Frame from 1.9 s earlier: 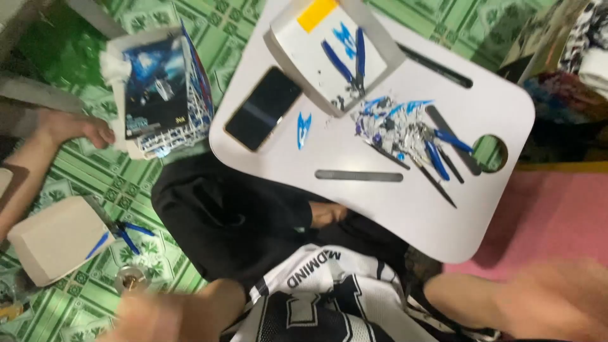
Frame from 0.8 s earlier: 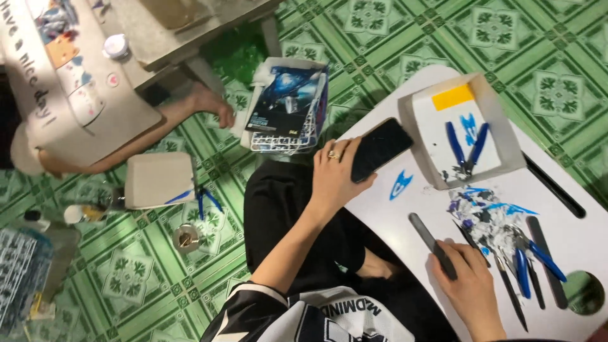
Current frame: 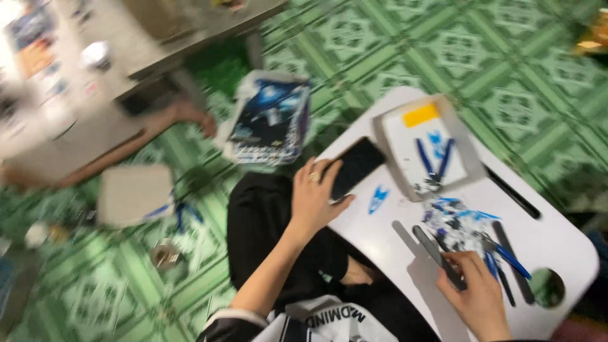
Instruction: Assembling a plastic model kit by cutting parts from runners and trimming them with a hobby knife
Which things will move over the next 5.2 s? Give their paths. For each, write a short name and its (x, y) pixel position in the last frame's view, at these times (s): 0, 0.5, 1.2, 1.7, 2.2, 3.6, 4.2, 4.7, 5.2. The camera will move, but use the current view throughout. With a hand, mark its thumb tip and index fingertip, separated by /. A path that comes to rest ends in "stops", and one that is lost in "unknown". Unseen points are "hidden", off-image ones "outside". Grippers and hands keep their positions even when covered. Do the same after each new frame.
grey sanding stick: (438, 256) (586, 226) (567, 231) stops
black hobby knife: (486, 293) (486, 293) (486, 293) (486, 293) (486, 293) (520, 305) (595, 338) outside outside
small white plastic model part: hidden hidden hidden hidden hidden hidden (487, 206) (594, 235) outside
black smartphone with gold edge: (353, 167) (376, 168) (387, 164) (381, 161) (402, 171) stops
left hand: (351, 194)/(338, 161) (356, 195)/(344, 163) (356, 195)/(343, 167) (353, 197)/(337, 168) (347, 204)/(348, 183) (396, 128)/(390, 129) (472, 214)/(489, 203) (583, 235)/(598, 234) outside
right hand: (439, 275)/(446, 259) (588, 242)/(596, 229) (534, 272)/(533, 257) (513, 290)/(518, 281) (509, 289)/(515, 280) (515, 297)/(521, 282) (580, 324)/(572, 302) outside outside

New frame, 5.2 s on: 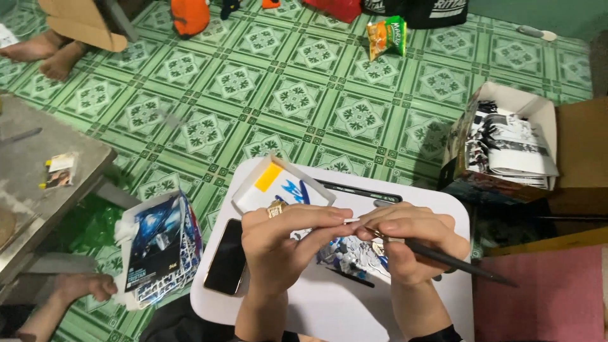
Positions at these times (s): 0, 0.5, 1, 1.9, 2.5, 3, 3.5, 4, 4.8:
black hobby knife: (442, 257) (426, 257) (423, 257) (420, 259) (421, 243) (423, 250) (410, 269) (413, 265) (413, 257)
right hand: (390, 243)/(387, 229) (373, 247)/(374, 230) (376, 250)/(371, 232) (377, 251)/(370, 233) (393, 230)/(385, 209) (388, 226)/(384, 209) (370, 256)/(377, 236) (372, 254)/(375, 233) (369, 246)/(367, 229)

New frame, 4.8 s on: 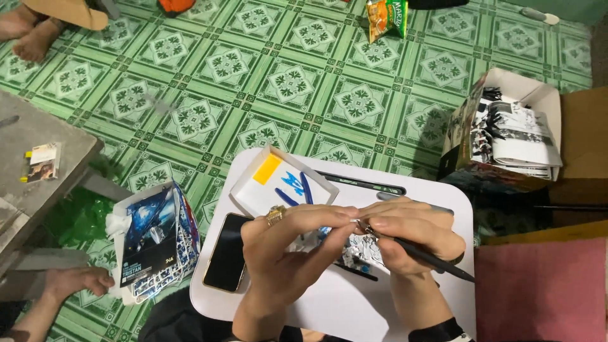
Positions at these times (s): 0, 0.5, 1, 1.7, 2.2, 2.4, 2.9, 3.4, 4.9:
black hobby knife: (423, 253) (425, 250) (422, 244) (442, 261) (427, 263) (425, 260) (418, 255) (439, 259) (390, 261)
small white plastic model part: (355, 220) (358, 222) (365, 217) (363, 219) (364, 222) (363, 224) (363, 219) (358, 221) (341, 226)
left hand: (352, 233)/(344, 220) (352, 233)/(345, 218) (358, 228)/(355, 215) (360, 234)/(351, 221) (357, 233)/(353, 219) (356, 236)/(354, 220) (356, 233)/(352, 217) (353, 232)/(345, 221) (59, 275)/(73, 282)
right hand: (378, 242)/(376, 223) (380, 245)/(375, 222) (366, 225)/(382, 211) (421, 253)/(405, 227) (389, 252)/(385, 232) (385, 250)/(384, 228) (379, 244)/(379, 225) (416, 259)/(396, 223) (352, 249)/(363, 237)

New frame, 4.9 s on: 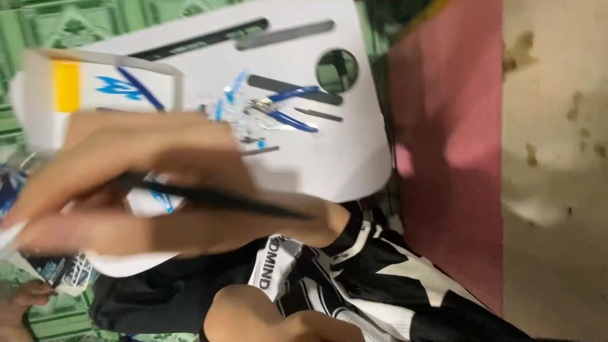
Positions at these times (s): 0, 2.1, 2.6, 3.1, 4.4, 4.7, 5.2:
black hobby knife: (209, 197) (205, 208) (214, 214) (245, 213) (147, 325) (149, 323) (143, 311)
small white plastic model part: (9, 236) (138, 222) (147, 230) (170, 240) (81, 332) outside outside
right hand: (119, 229)/(101, 212) (163, 223)/(150, 219) (169, 233)/(158, 229) (190, 239)/(185, 229) (103, 318)/(93, 308) (107, 317)/(78, 295) (121, 330)/(94, 313)

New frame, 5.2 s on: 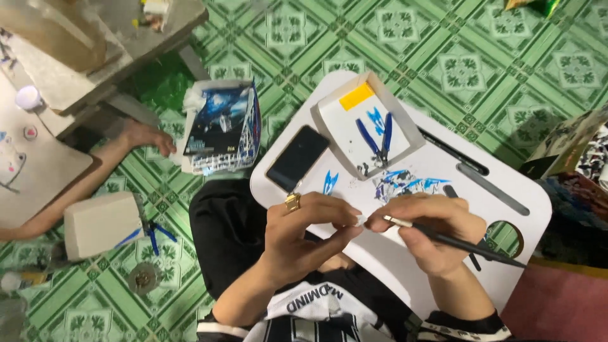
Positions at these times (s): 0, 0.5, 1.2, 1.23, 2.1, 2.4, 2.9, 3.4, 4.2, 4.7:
black hobby knife: (451, 241) (450, 257) (452, 254) (452, 253) (480, 226) (449, 215) (451, 199) (446, 175) (446, 169) (447, 165)
small white plastic model part: (361, 219) (374, 216) (374, 220) (374, 220) (391, 203) (393, 199) (396, 190) (401, 184) (407, 180) (409, 177)
left hand: (357, 237)/(347, 229) (365, 227)/(365, 216) (376, 230)/(365, 222) (376, 230)/(366, 222) (382, 221)/(380, 206) (378, 215)/(377, 204) (380, 211)/(381, 199) (380, 206)/(384, 196) (387, 209)/(390, 196) (385, 204)/(387, 193)
right hand: (399, 235)/(397, 215) (396, 241)/(397, 221) (406, 235)/(404, 220) (407, 235)/(404, 220) (451, 206)/(442, 183) (402, 201)/(415, 187) (410, 190)/(421, 174) (419, 177)/(427, 161) (424, 176)/(423, 158) (425, 173)/(426, 150)

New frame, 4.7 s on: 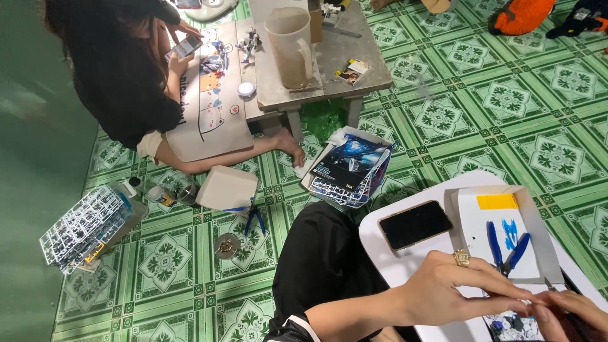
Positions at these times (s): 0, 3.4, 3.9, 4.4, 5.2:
black hobby knife: (573, 318) hidden hidden hidden outside
small white plastic model part: (528, 302) hidden hidden outside outside
left hand: (509, 309)/(521, 299) (443, 325)/(463, 327) outside outside outside

